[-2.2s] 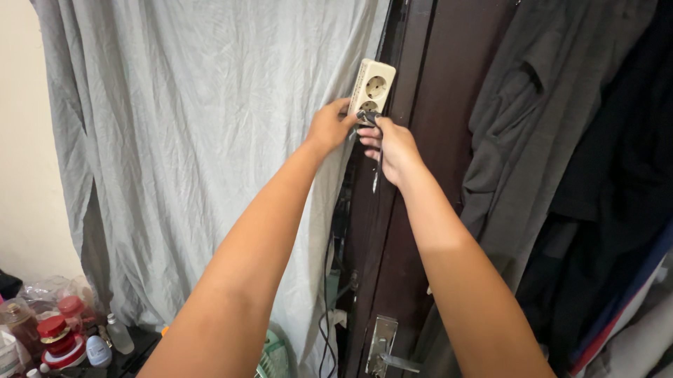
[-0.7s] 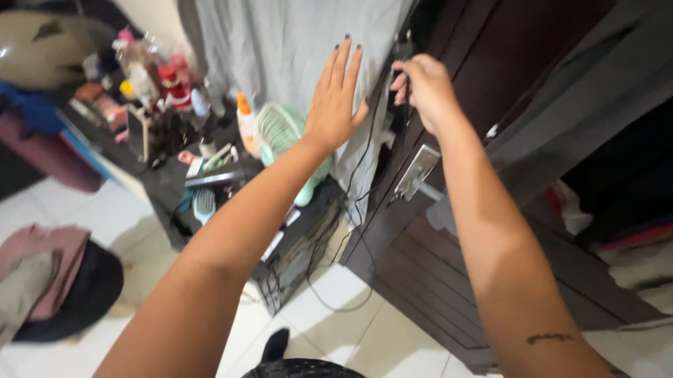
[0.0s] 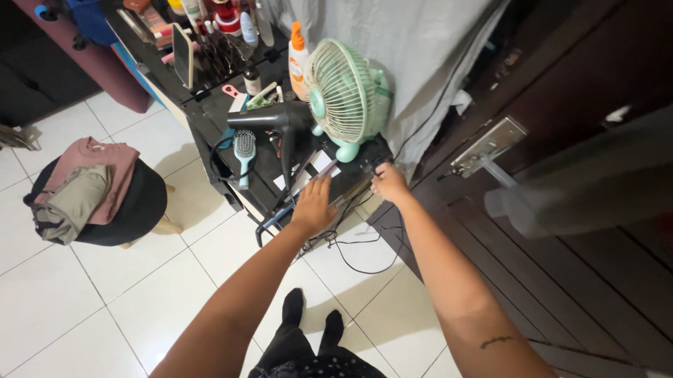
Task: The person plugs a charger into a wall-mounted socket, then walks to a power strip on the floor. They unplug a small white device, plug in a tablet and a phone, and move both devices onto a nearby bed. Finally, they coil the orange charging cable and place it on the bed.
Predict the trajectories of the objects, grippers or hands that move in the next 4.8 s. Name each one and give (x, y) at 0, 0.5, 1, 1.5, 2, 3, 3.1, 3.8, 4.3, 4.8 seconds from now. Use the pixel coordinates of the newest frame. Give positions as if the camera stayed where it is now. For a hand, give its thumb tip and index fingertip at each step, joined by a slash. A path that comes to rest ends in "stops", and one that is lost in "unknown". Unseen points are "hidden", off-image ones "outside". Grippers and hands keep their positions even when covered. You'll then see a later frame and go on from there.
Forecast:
black plug with cord: (370, 170) (349, 173) (348, 171) (346, 182) (343, 198) hidden hidden hidden hidden hidden
left hand: (333, 209)/(327, 175) (328, 215)/(326, 183) (323, 207)/(323, 175) (292, 205)/(277, 172) (190, 307)/(141, 299) outside outside unknown
right hand: (373, 178)/(375, 174) (356, 184)/(358, 178) (352, 183)/(357, 171) (310, 186)/(315, 169) (197, 270)/(185, 246) outside outside unknown

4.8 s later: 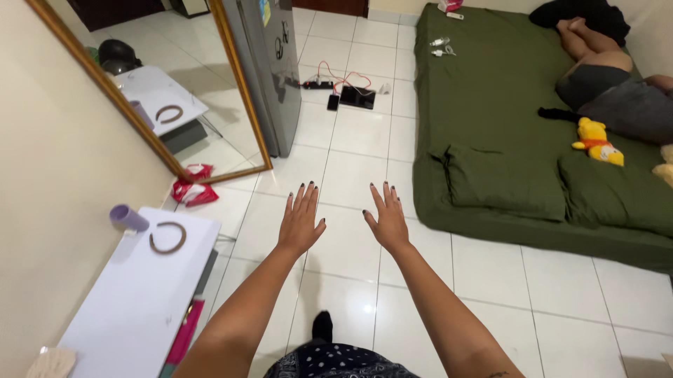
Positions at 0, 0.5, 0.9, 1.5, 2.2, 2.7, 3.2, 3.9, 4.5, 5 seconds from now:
left hand: (323, 220)/(315, 188) (365, 123)/(362, 97) (401, 75)/(400, 53) (405, 19)/outside outside outside outside outside outside outside
right hand: (366, 212)/(373, 186) (403, 122)/(410, 102) (431, 71)/(440, 54) (433, 13)/outside outside outside outside outside outside outside

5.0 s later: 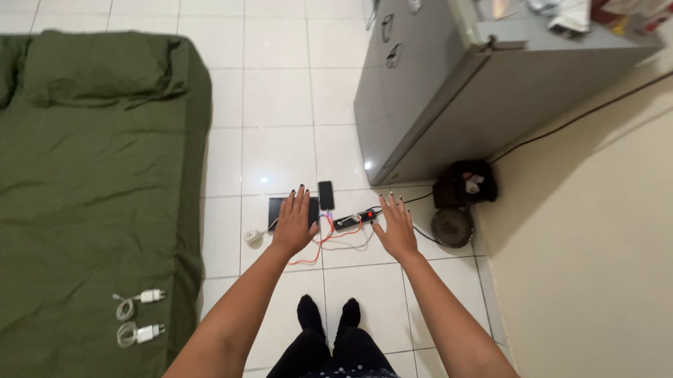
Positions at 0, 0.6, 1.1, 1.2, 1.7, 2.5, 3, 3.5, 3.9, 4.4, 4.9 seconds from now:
left hand: (316, 225)/(305, 191) (316, 241)/(304, 218) (316, 243)/(308, 223) (318, 241)/(310, 222) (328, 228)/(327, 212) (337, 232)/(333, 219) (339, 230)/(336, 219) (338, 229)/(335, 218) (338, 229)/(335, 217) (338, 229)/(335, 215) (340, 226)/(349, 222)
right hand: (374, 224)/(382, 197) (354, 221)/(355, 200) (337, 230)/(339, 213) (336, 230)/(337, 213) (338, 216)/(336, 202) (343, 224)/(344, 222) (343, 222)/(343, 220) (342, 222)/(342, 221) (341, 220)/(340, 219) (347, 212)/(348, 214) (340, 214)/(339, 210)

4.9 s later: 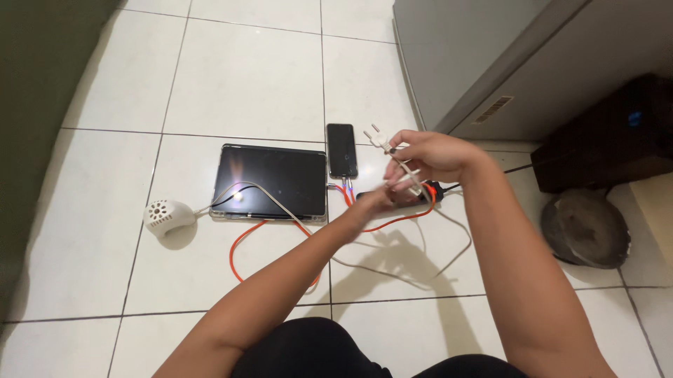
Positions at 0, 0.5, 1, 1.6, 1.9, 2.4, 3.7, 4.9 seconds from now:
small white vented device with cord: (168, 216) (168, 216) (168, 216) (168, 216) (168, 216) (168, 216) (149, 214) (241, 156)
left hand: (388, 194)/(406, 188) (320, 212)/(327, 216) (193, 226)/(193, 229) (201, 266)/(220, 280) (272, 201)/(284, 195) (247, 218)/(243, 201) (184, 208)/(196, 204) (249, 177)/(258, 182)
right hand: (395, 157)/(390, 152) (353, 157)/(352, 154) (349, 163)/(354, 160) (416, 145)/(425, 127) (304, 176)/(296, 196) (305, 227)/(304, 232) (251, 254)/(233, 262) (266, 145)/(247, 169)

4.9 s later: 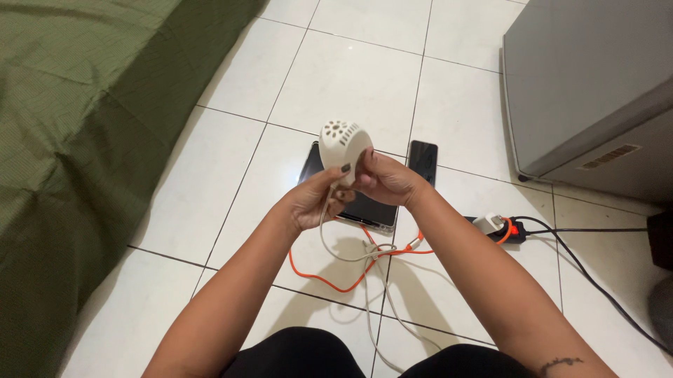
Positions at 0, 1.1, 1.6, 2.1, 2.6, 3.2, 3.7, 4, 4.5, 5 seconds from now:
small white vented device with cord: (344, 149) (318, 160) (311, 139) (293, 150) (321, 153) (269, 135) (240, 132) (324, 140) (295, 136) (341, 157)
left hand: (347, 169)/(352, 176) (344, 166)/(369, 192) (336, 136)/(376, 157) (325, 130)/(340, 137) (355, 154)/(358, 190) (318, 124)/(310, 112) (287, 108)/(292, 104) (338, 152)/(359, 177) (339, 132)/(338, 134) (368, 184)/(374, 206)
right hand: (367, 144)/(344, 162) (359, 171)/(365, 179) (364, 214)/(361, 228) (352, 205)/(353, 223) (362, 180)/(367, 192) (358, 220)/(348, 219) (410, 202)/(399, 199) (407, 164)/(403, 169) (365, 210)/(347, 221) (378, 182)/(382, 189)

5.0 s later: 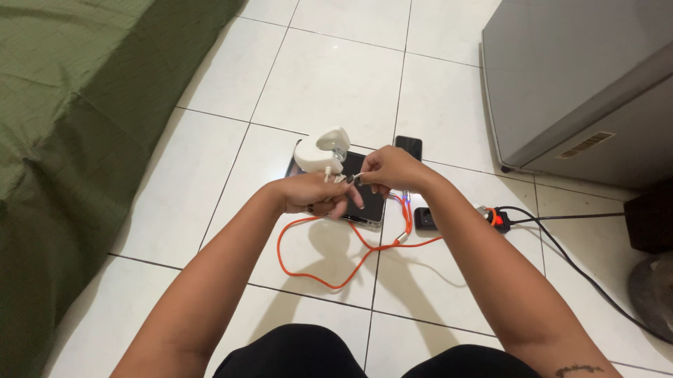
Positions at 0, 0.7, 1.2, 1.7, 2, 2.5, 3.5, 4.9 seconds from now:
small white vented device with cord: (321, 153) (358, 156) (434, 180) (504, 156) (510, 145) (490, 167) (503, 176) (504, 175)
left hand: (351, 181)/(359, 203) (344, 197)/(345, 204) (408, 220)/(399, 230) (471, 171)/(470, 179) (482, 159)/(481, 164) (454, 175)/(455, 173) (468, 179)/(478, 157) (441, 188)/(452, 167)
right hand: (362, 179)/(367, 185) (365, 163)/(374, 134) (459, 193)/(413, 183) (517, 169)/(481, 166) (511, 160)/(490, 159) (485, 177)/(500, 165) (500, 190)/(522, 181) (513, 191)/(539, 163)

